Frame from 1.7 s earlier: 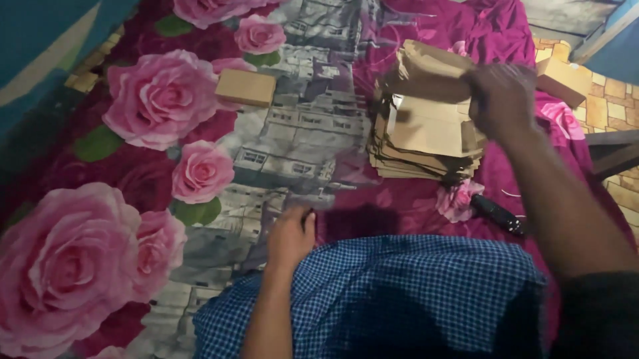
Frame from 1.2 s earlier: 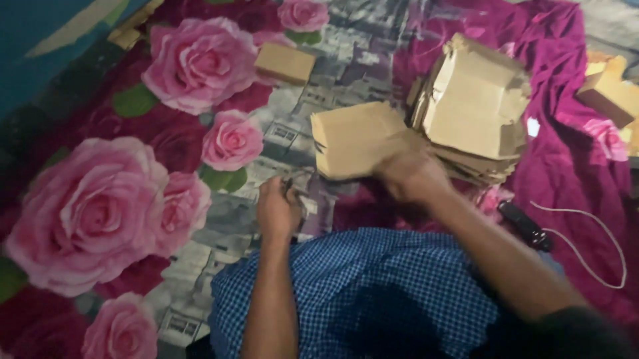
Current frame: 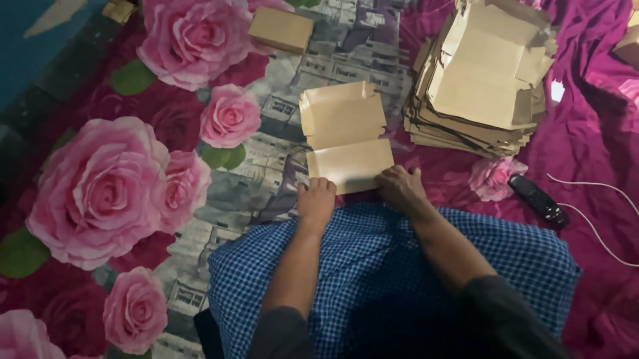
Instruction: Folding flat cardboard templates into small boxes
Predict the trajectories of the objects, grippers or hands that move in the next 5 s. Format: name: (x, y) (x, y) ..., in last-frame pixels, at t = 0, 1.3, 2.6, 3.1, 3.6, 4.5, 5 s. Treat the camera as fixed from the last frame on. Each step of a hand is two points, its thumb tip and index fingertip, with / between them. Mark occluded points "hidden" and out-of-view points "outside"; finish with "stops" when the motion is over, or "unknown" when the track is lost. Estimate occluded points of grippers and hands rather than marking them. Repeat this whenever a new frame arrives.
flat brown cardboard box template: (345, 138) (345, 136) (348, 144) (347, 137) (345, 139) (346, 169) (348, 170)
left hand: (329, 191)/(330, 188) (337, 190)/(343, 185) (354, 214)/(330, 192) (330, 193)/(326, 187) (326, 192)/(326, 182) (347, 192)/(344, 174) (344, 200)/(334, 177)
right hand: (378, 190)/(376, 182) (371, 187)/(364, 181) (365, 213)/(370, 181) (379, 186)/(366, 174) (373, 185)/(370, 181) (358, 192)/(351, 175) (369, 187)/(374, 171)

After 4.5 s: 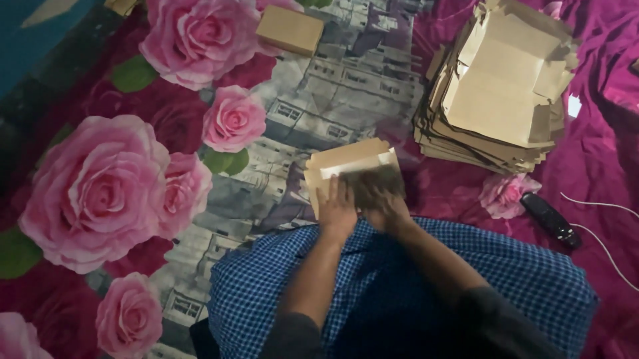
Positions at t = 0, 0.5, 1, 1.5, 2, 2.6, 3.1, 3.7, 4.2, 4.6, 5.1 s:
flat brown cardboard box template: (351, 176) (353, 177) (352, 172) (369, 126) (345, 142) (341, 169) (334, 170) (342, 171) (343, 175) (343, 176) (341, 168)
left hand: (351, 200)/(348, 181) (348, 208)/(338, 183) (350, 207)/(354, 187) (320, 172)/(309, 153) (341, 186)/(337, 168) (315, 176)/(312, 178) (332, 209)/(337, 201) (331, 197)/(338, 193) (345, 209)/(342, 198) (341, 213)/(322, 195) (325, 194)/(322, 186)
right hand: (362, 200)/(356, 183) (374, 195)/(380, 178) (388, 183)/(397, 162) (376, 175)/(380, 159) (373, 173)/(371, 168) (348, 218)/(333, 200) (352, 210)/(349, 195) (368, 191)/(367, 182) (346, 210)/(345, 201) (360, 211)/(354, 191) (366, 191)/(364, 179)

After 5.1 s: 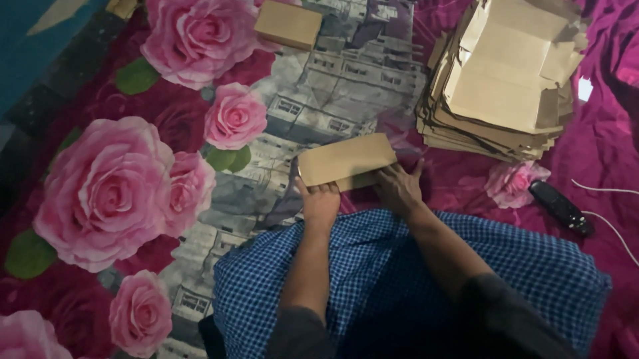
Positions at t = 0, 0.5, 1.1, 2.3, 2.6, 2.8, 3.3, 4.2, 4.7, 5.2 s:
flat brown cardboard box template: (346, 163) (346, 167) (347, 173) (353, 168) (384, 103) (372, 108) (362, 148) (382, 156) (377, 157) (377, 151)
left hand: (330, 189)/(327, 182) (328, 188)/(329, 187) (356, 190)/(352, 174) (321, 178)/(305, 156) (324, 159)/(294, 133) (310, 156)/(304, 143) (338, 203)/(344, 193) (346, 197)/(331, 196) (326, 198)/(323, 194) (344, 203)/(342, 196)
right hand: (373, 185)/(370, 173) (378, 175)/(381, 167) (369, 190)/(360, 172) (393, 168)/(397, 162) (413, 128)/(410, 134) (370, 165)/(365, 163) (361, 192)/(360, 194) (358, 212)/(363, 202) (361, 214)/(365, 203) (366, 191)/(371, 183)

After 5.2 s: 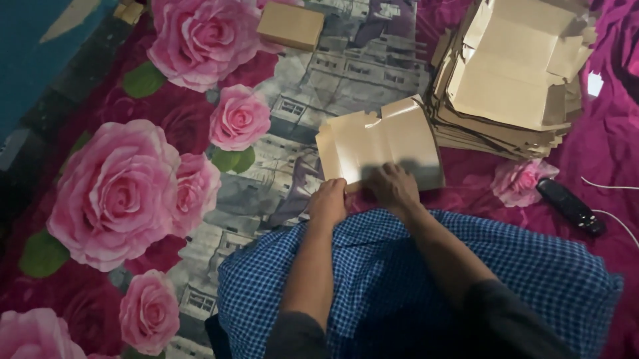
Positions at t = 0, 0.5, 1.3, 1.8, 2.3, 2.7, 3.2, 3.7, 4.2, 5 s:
flat brown cardboard box template: (379, 146) (378, 147) (367, 151) (352, 154) (353, 157) (355, 157) (351, 152) (349, 150) (329, 160) (331, 161)
left hand: (346, 199)/(344, 191) (355, 186)/(339, 178) (342, 190)/(341, 185) (346, 196)/(350, 192) (344, 186)/(348, 182) (353, 193)/(358, 191) (341, 186)/(343, 187) (364, 188)/(359, 192) (348, 194)/(345, 190) (345, 197)/(349, 192)
right hand: (369, 186)/(373, 178) (367, 187)/(377, 173) (394, 176)/(390, 165) (358, 207)/(364, 196) (360, 191)/(368, 184) (367, 192)/(372, 187) (386, 178)/(380, 178) (396, 184)/(393, 167) (365, 201)/(367, 186) (377, 193)/(379, 176)

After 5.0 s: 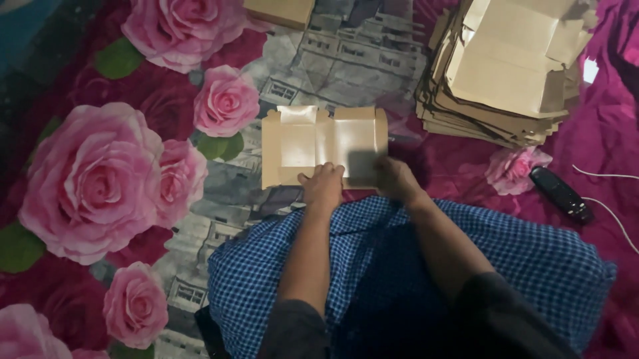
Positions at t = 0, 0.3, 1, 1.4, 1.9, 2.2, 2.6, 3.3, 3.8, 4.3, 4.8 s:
flat brown cardboard box template: (324, 148) (324, 143) (320, 122) (306, 144) (306, 146) (307, 145) (323, 133) (313, 116) stops
left hand: (339, 184)/(343, 180) (356, 182)/(356, 188) (347, 179)/(347, 179) (349, 186)/(351, 180) (353, 182)/(354, 175) (363, 179)/(362, 184) (370, 185)/(371, 189) (311, 202)/(301, 193) (178, 313)/(159, 290) (253, 355)/(247, 344) (278, 333)/(273, 329)
right hand: (371, 180)/(373, 162) (380, 171)/(385, 155) (366, 184)/(363, 176) (364, 182)/(368, 180) (373, 184)/(372, 177) (382, 170)/(378, 162) (420, 120)/(420, 127) (363, 151)/(366, 150) (349, 197)/(348, 197) (324, 195)/(322, 192) (332, 216)/(339, 216)

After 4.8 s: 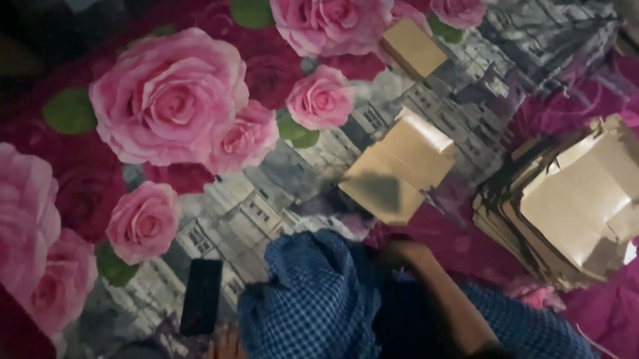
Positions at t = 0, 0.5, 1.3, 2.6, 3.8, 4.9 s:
flat brown cardboard box template: (398, 167) (398, 167) (398, 167) (369, 182) (364, 181) (397, 187)
left hand: (252, 335)/(248, 327) (238, 345)/(238, 321) (192, 265)/(192, 249) (333, 232)/(327, 231) (339, 245)/(339, 228) (348, 229)/(360, 216)
right hand: (373, 262)/(377, 265) (365, 315)/(362, 304) (352, 306)/(357, 290) (381, 236)/(390, 233) (376, 249)/(375, 231) (370, 225)/(372, 226)

